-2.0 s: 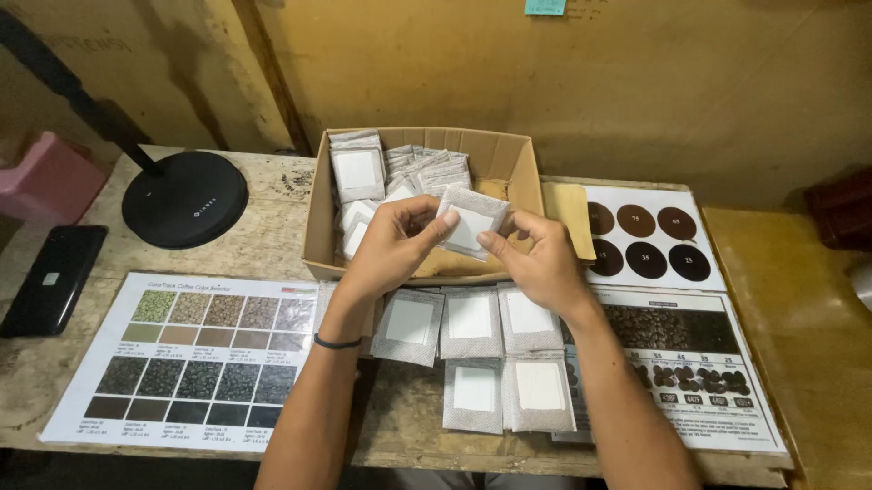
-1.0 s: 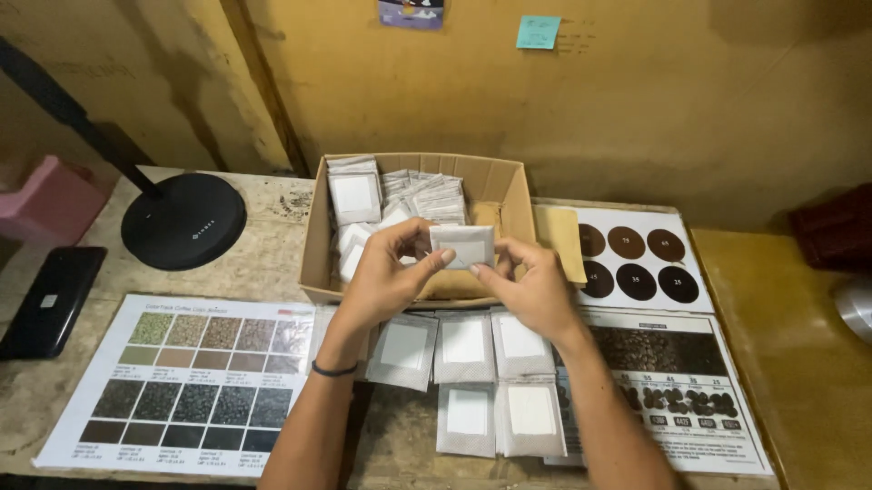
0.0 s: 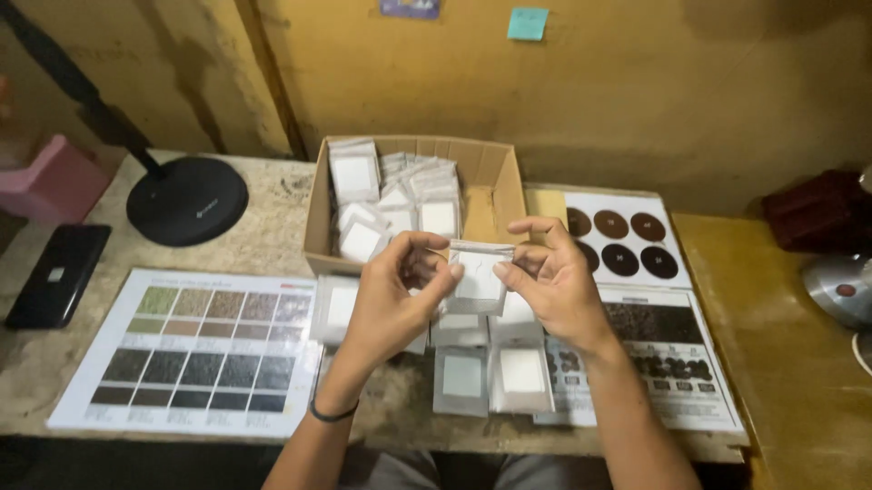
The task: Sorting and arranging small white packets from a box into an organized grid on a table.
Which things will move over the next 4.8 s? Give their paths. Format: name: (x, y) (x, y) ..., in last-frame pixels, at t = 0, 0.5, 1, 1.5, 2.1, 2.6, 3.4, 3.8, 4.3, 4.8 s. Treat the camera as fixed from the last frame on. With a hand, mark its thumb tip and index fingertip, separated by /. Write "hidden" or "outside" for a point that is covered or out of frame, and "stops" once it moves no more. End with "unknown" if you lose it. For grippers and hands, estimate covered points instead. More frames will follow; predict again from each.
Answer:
small white packet: (477, 278) (455, 382) (460, 382) (465, 383) (457, 377) stops
small white packet: (437, 219) (437, 219) (437, 219) (437, 219) (437, 219) (437, 219) (450, 219) (447, 207) (457, 218) (467, 230)
left hand: (464, 274)/(449, 246) (439, 382)/(426, 372) (447, 388)/(431, 372) (460, 389)/(445, 387) (419, 233)/(413, 223) (445, 235)/(424, 191) (446, 232)/(426, 195) (445, 213)/(439, 202) (457, 208)/(454, 209) (456, 227)/(452, 225)
right hand: (495, 266)/(511, 227) (479, 360)/(463, 335) (500, 354)/(491, 346) (485, 346)/(488, 346) (461, 247)/(463, 247) (462, 222)/(464, 227) (459, 232)/(469, 201) (463, 205)/(463, 173) (476, 206)/(478, 196) (486, 215)/(483, 215)

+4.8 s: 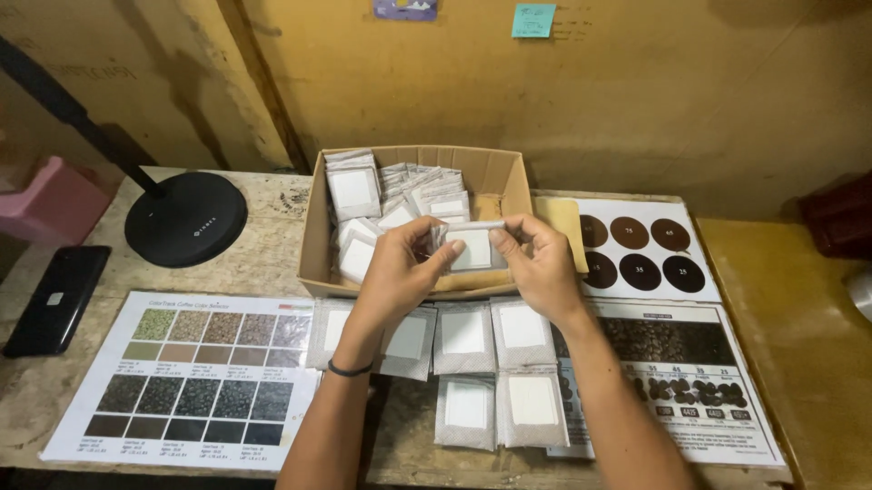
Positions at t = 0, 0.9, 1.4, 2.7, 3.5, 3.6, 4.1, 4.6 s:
small white packet: (473, 248) (475, 238) (491, 230) (471, 237) (471, 384) (466, 399) (469, 406) (469, 406)
left hand: (460, 247)/(456, 245) (456, 241)/(451, 244) (439, 215)/(440, 235) (465, 254)/(450, 244) (450, 394)/(438, 384) (445, 407)/(435, 394) (450, 413)/(440, 401) (468, 469)/(457, 417)
right hand: (493, 233)/(489, 233) (484, 239)/(492, 246) (495, 237)/(504, 237) (492, 239)/(506, 224) (490, 416)/(486, 410) (489, 425)/(485, 418) (508, 423)/(502, 420) (513, 422)/(508, 422)

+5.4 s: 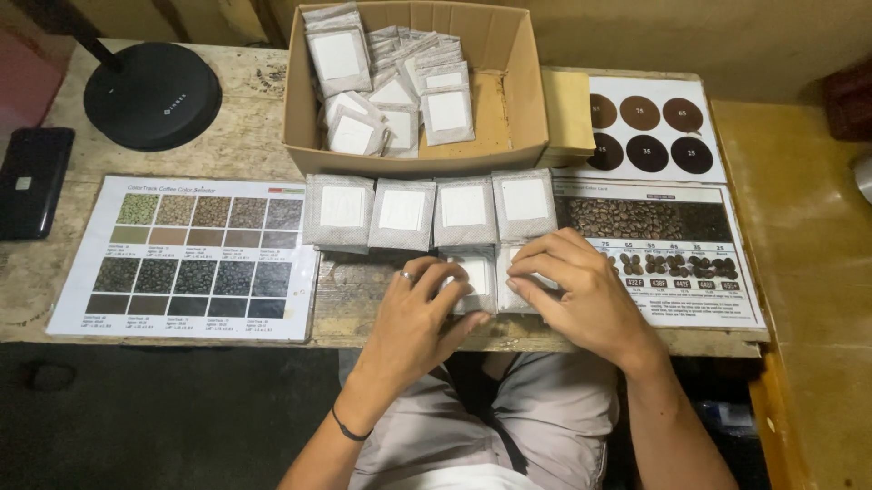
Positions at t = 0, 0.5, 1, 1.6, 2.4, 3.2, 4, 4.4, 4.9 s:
small white packet: (447, 116) (447, 116) (447, 116) (448, 118) (463, 108) (471, 117) (472, 120) (483, 111) (497, 182)
left hand: (479, 315)/(468, 295) (489, 270)/(456, 278) (433, 140)/(423, 115) (439, 149)/(425, 137) (455, 95)/(444, 74) (455, 101)/(448, 101) (456, 85)/(459, 92) (456, 63)/(454, 71) (488, 166)/(459, 164)
right hand: (513, 281)/(508, 276) (503, 237)/(514, 240) (464, 89)/(470, 94) (455, 118)/(464, 93) (475, 87)/(481, 48) (495, 86)/(491, 87) (475, 102)/(481, 105) (492, 102)/(502, 95) (516, 191)/(499, 188)

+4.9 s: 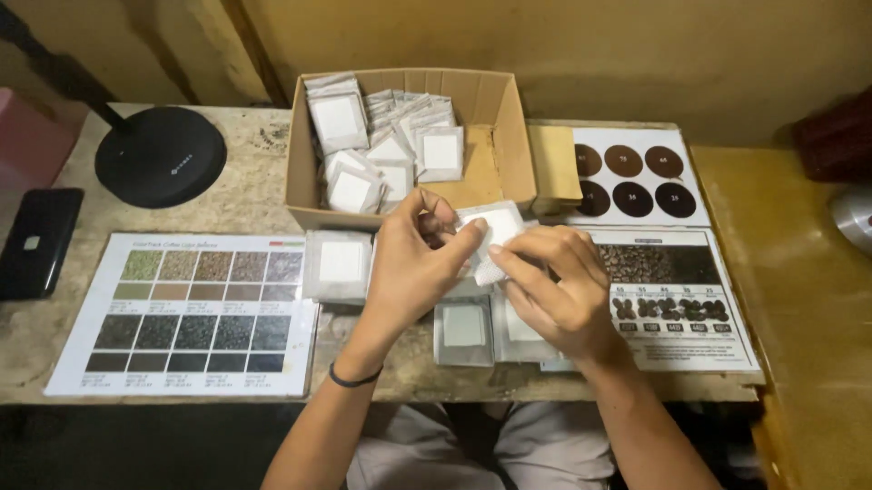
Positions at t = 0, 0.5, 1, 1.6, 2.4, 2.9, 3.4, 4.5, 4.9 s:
small white packet: (490, 238) (472, 311) (461, 335) (469, 332) (460, 328) stops
left hand: (481, 229)/(453, 226) (461, 302)/(433, 299) (445, 335)/(425, 332) (471, 361)/(461, 361) (455, 369)/(430, 339) (450, 372)/(444, 335) (452, 373)/(447, 344) (412, 191)/(402, 188) (412, 176)/(400, 166)
right hand: (508, 254)/(491, 254) (492, 316)/(495, 305) (499, 321)/(490, 316) (518, 310)/(509, 308) (476, 367)/(482, 345) (481, 364)/(484, 343) (474, 364)/(484, 347) (451, 158)/(450, 119) (444, 149)/(444, 136)

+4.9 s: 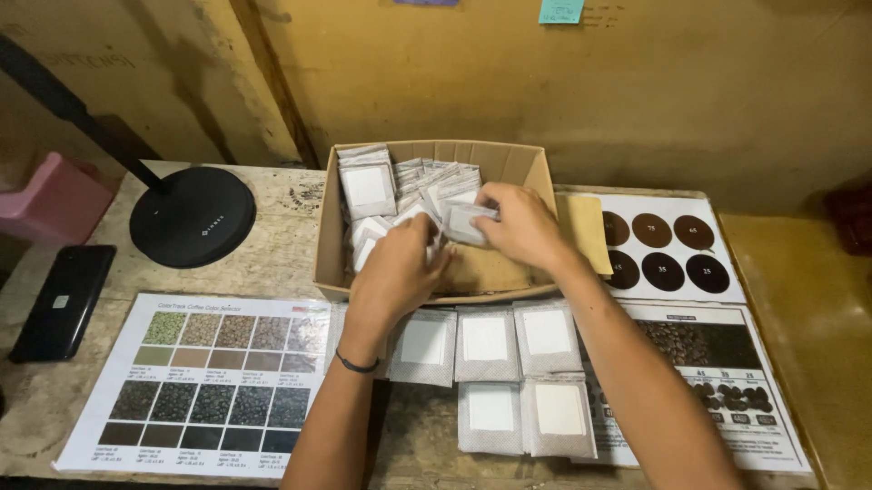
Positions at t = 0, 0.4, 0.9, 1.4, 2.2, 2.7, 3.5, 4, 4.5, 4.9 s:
small white packet: (467, 223) (498, 246) (492, 258) (488, 260) (485, 254) (518, 278) (487, 420) (492, 412) stops
left hand: (447, 255)/(434, 242) (490, 250)/(485, 243) (491, 249)/(488, 245) (489, 246)/(490, 243) (484, 241)/(489, 233) (486, 261)/(466, 257) (471, 436)/(454, 427) (477, 421)/(462, 425) (498, 472)/(479, 437) (502, 466)/(488, 442)
right hand: (478, 225)/(478, 211) (515, 232)/(515, 221) (513, 246)/(510, 235) (515, 247)/(513, 244) (500, 267)/(509, 255) (533, 302)/(548, 304) (504, 479)/(508, 474) (516, 464)/(517, 450) (514, 475)/(520, 445) (542, 480)/(551, 443)

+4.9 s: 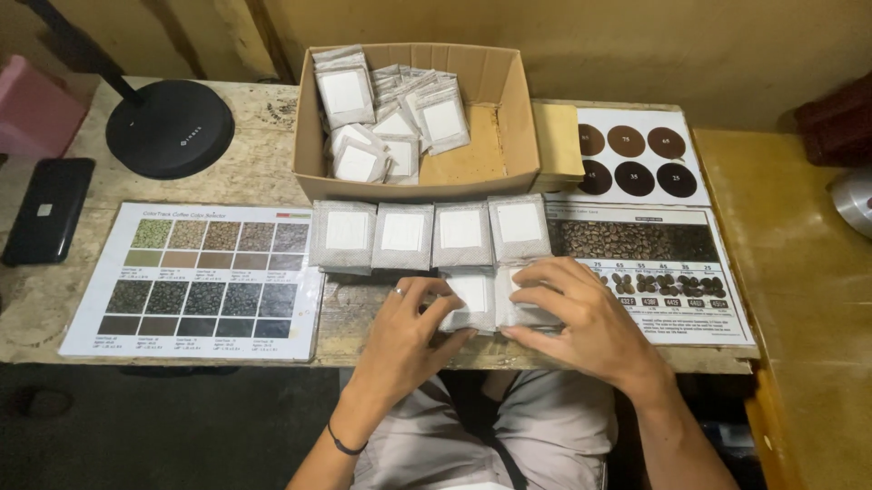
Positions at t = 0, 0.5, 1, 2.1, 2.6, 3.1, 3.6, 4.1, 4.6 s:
small white packet: (345, 94) (345, 94) (345, 94) (341, 89) (427, 123) (473, 119) (446, 124) (455, 121) (453, 125)
left hand: (470, 328)/(457, 304) (487, 306)/(469, 299) (423, 163)/(404, 164) (378, 138)/(355, 120) (428, 125)/(416, 98) (464, 127)/(451, 146) (459, 145)/(439, 118) (451, 149)/(427, 107) (450, 130)/(452, 121)
right hand: (505, 334)/(514, 302) (516, 297)/(521, 285) (461, 145)/(461, 139) (359, 90)/(360, 78) (441, 99)/(443, 67) (500, 119)/(501, 109) (460, 109)/(466, 84) (477, 103)/(480, 79) (472, 100)/(468, 115)

